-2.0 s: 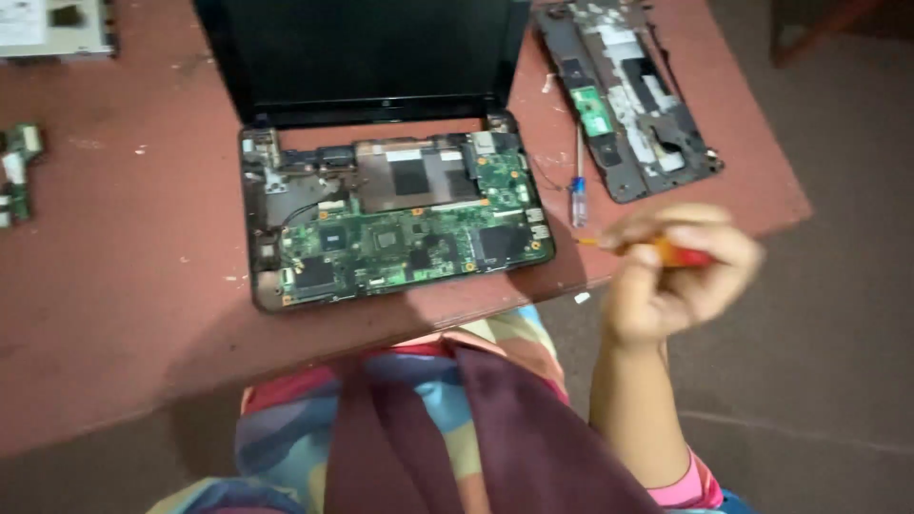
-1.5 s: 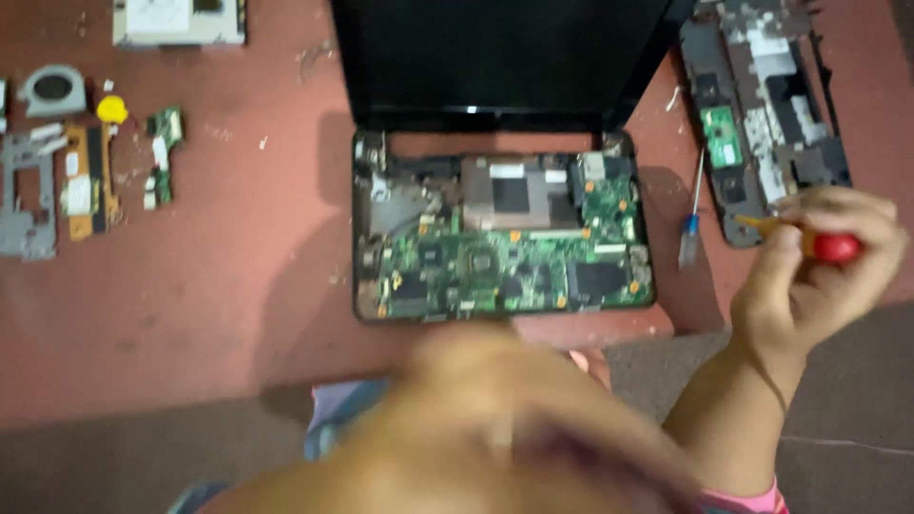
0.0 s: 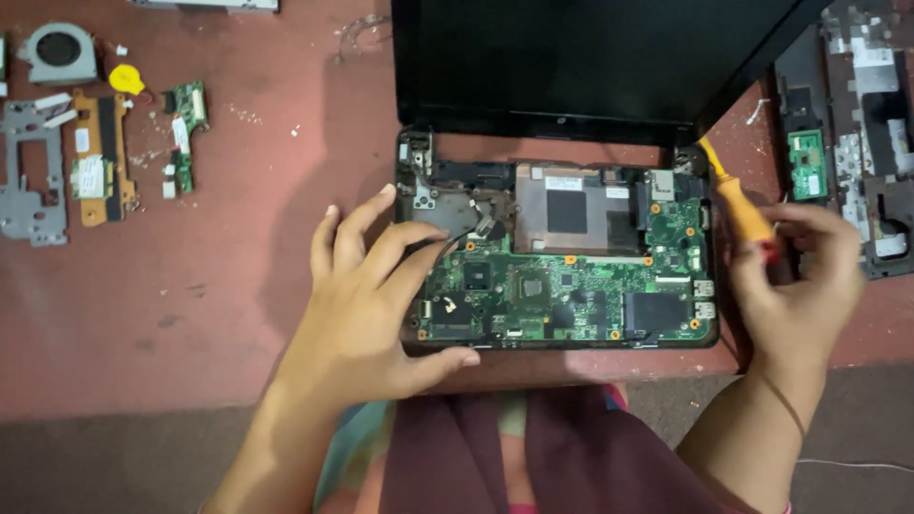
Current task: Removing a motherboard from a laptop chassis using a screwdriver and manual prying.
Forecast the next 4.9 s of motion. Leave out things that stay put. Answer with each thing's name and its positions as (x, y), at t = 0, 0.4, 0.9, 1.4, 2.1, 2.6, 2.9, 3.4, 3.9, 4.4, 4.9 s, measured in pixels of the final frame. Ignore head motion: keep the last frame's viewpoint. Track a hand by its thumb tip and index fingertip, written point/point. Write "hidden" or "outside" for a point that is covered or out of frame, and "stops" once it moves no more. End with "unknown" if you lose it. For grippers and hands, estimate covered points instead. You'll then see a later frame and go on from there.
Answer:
yellow screwdriver with red cap: (740, 208) (832, 246) (513, 238) (520, 231) (493, 254) (460, 237) (465, 244) (464, 272) (424, 254) stops
left hand: (477, 360)/(449, 248) (476, 354)/(456, 217) (468, 381)/(420, 213) (446, 372)/(418, 217) (446, 371)/(421, 221) (449, 371)/(422, 225) (461, 360)/(435, 262) (514, 272)/(504, 228) (426, 268)/(471, 200) (500, 263)/(473, 255) (520, 300)/(501, 258)
right hand: (753, 247)/(789, 214) outside/(866, 261) (492, 250)/(555, 195) (504, 242)/(565, 187) (473, 287)/(489, 276) (448, 259)/(461, 136) (486, 268)/(460, 161) (617, 270)/(664, 145) (698, 251)/(698, 197) stops

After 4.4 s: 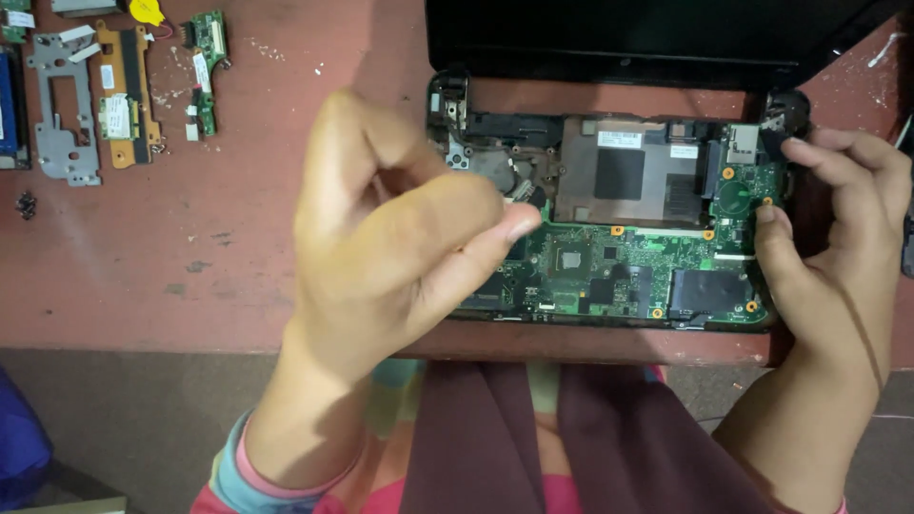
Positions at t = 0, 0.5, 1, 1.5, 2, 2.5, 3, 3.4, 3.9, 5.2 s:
yellow screwdriver with red cap: (444, 197) (448, 199) (453, 200) (440, 186) (457, 168) (472, 152) (486, 137) (466, 179) (450, 188) (778, 234)
left hand: (535, 215)/(502, 203) (556, 260)/(535, 207) (470, 204)/(496, 151) (447, 189)/(481, 129) (549, 189)/(492, 157) (537, 204)/(508, 169) (526, 169)/(543, 39) (474, 192)/(519, 118) (526, 186)/(508, 147) (556, 275)/(543, 175)
right hand: (774, 216)/(795, 149) (778, 214)/(805, 148) (769, 212)/(797, 149) (823, 190)/(782, 237) (774, 199)/(776, 210) (776, 190)/(780, 201) (815, 195)/(816, 201) (801, 195)/(801, 202) (785, 201)/(794, 208) (723, 241)/(810, 198)

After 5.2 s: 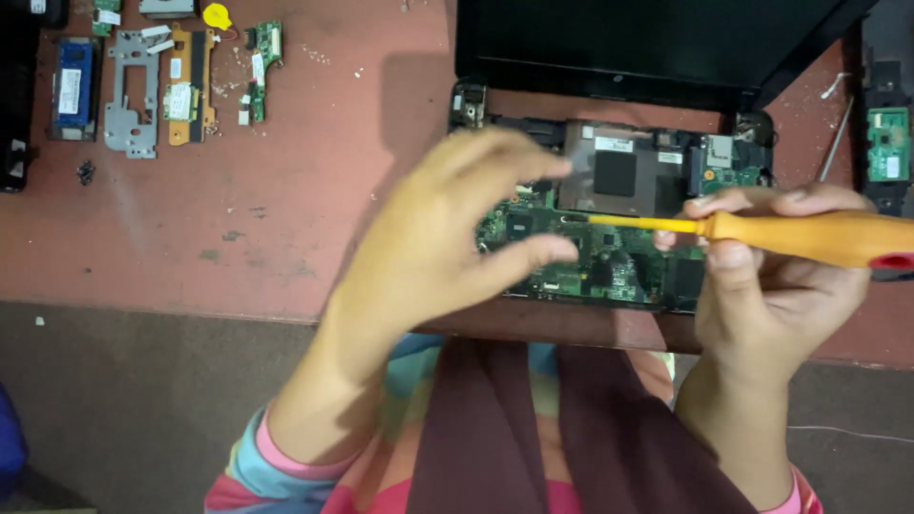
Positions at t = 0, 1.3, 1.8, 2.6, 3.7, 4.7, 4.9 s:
yellow screwdriver with red cap: (764, 234) (751, 193) (680, 239) (556, 259) (454, 264) (431, 298) (416, 278)
left hand: (569, 257)/(563, 167) (78, 198)/(44, 166) (455, 332)/(466, 245) (455, 301)/(458, 233) (508, 296)/(504, 246) (506, 276)/(476, 267) (484, 231)/(463, 264)
right hand: (716, 239)/(791, 203) (757, 217)/(757, 179) (698, 254)/(744, 180) (506, 294)/(602, 201) (514, 279)/(521, 164) (747, 226)/(769, 200) (746, 227)/(767, 201)

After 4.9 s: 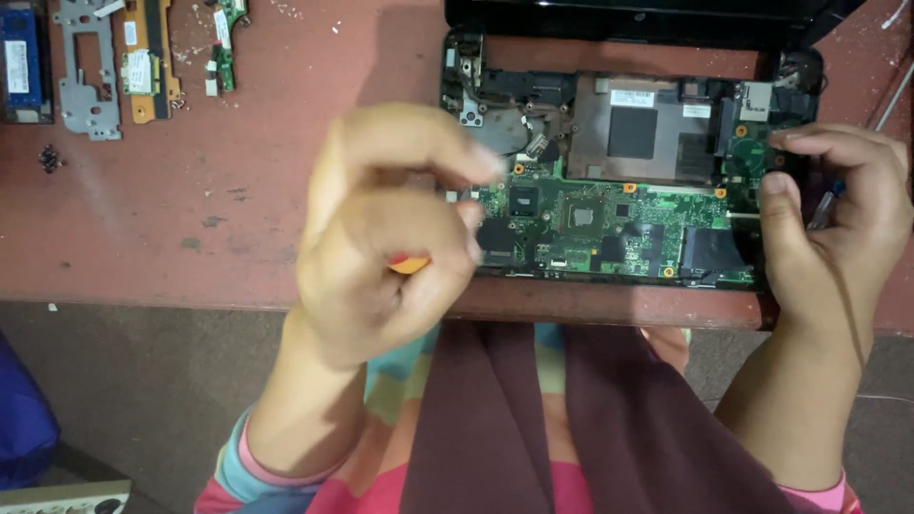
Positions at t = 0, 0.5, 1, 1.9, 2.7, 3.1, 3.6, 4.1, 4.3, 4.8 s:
yellow screwdriver with red cap: (410, 263) hidden hidden (450, 253) (467, 286) (439, 277) (413, 268) (467, 277) (444, 237) (487, 241)
left hand: (485, 204)/(462, 244) (504, 270)/(519, 201) (494, 259)/(551, 269) (446, 244)/(467, 215) (478, 284)/(519, 256) (503, 300)/(520, 237) (508, 253)/(428, 239) (525, 312)/(488, 230) (519, 276)/(480, 220) (492, 258)/(510, 194)
right hand: (777, 180)/(804, 148) (783, 171)/(812, 145) (787, 174)/(821, 140) (787, 175)/(828, 137) (791, 178)/(831, 129) (777, 171)/(792, 174) (768, 187)/(761, 214) (773, 188)/(759, 207) (775, 186)/(761, 205) (798, 185)/(789, 185)

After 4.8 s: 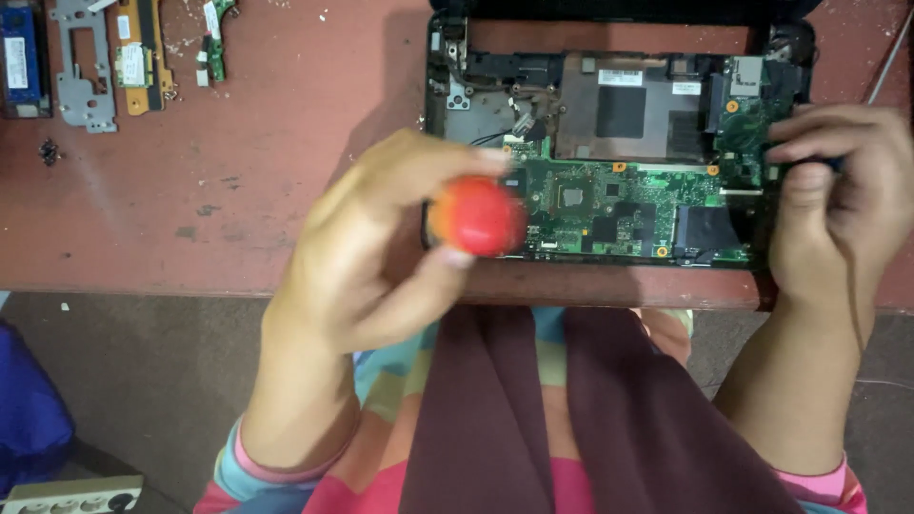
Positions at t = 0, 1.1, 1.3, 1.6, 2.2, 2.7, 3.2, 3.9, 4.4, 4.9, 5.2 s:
yellow screwdriver with red cap: (464, 218) (683, 206) (677, 212) (676, 211) (684, 206) (685, 205) (813, 199) (840, 268) (838, 274) (824, 256) (824, 262)
small black screw: hidden (450, 241) (363, 228) (246, 210) (52, 179) hidden hidden hidden hidden hidden hidden
left hand: (472, 237)/(482, 169) (442, 238)/(443, 231) (437, 250)/(443, 237) (438, 234)/(436, 230) (40, 198)/(30, 184) outside/(8, 161) (530, 254)/(531, 174) (533, 250)/(525, 181) stops
right hand: (792, 155)/(785, 157) (674, 229)/(733, 194) (674, 232)/(732, 203) (670, 232)/(728, 200) (688, 230)/(735, 186) (690, 223)/(733, 184) (876, 252)/(848, 177) (903, 323)/(864, 249) (849, 317)/(847, 255) (889, 297)/(897, 219) outside/(910, 303)

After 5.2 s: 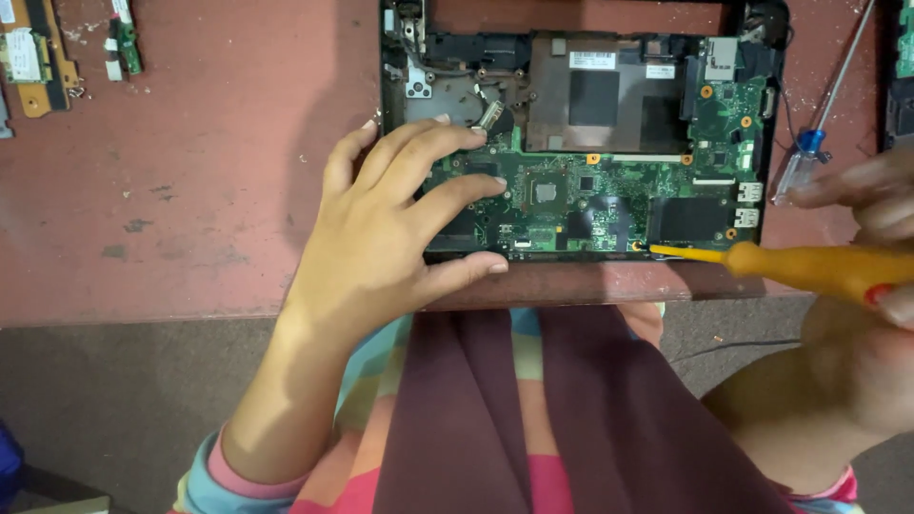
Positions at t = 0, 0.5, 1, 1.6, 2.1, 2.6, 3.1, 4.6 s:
yellow screwdriver with red cap: (794, 267) (793, 263) (796, 255) (799, 258) (789, 279) (801, 255) (802, 282) (804, 286)
right hand: (888, 316)/(876, 308) outside/(842, 250) (871, 286)/(867, 208) (850, 283)/(873, 206) (892, 321)/(840, 329) (913, 286)/(860, 229) outside/(892, 238) (898, 306)/(863, 247)

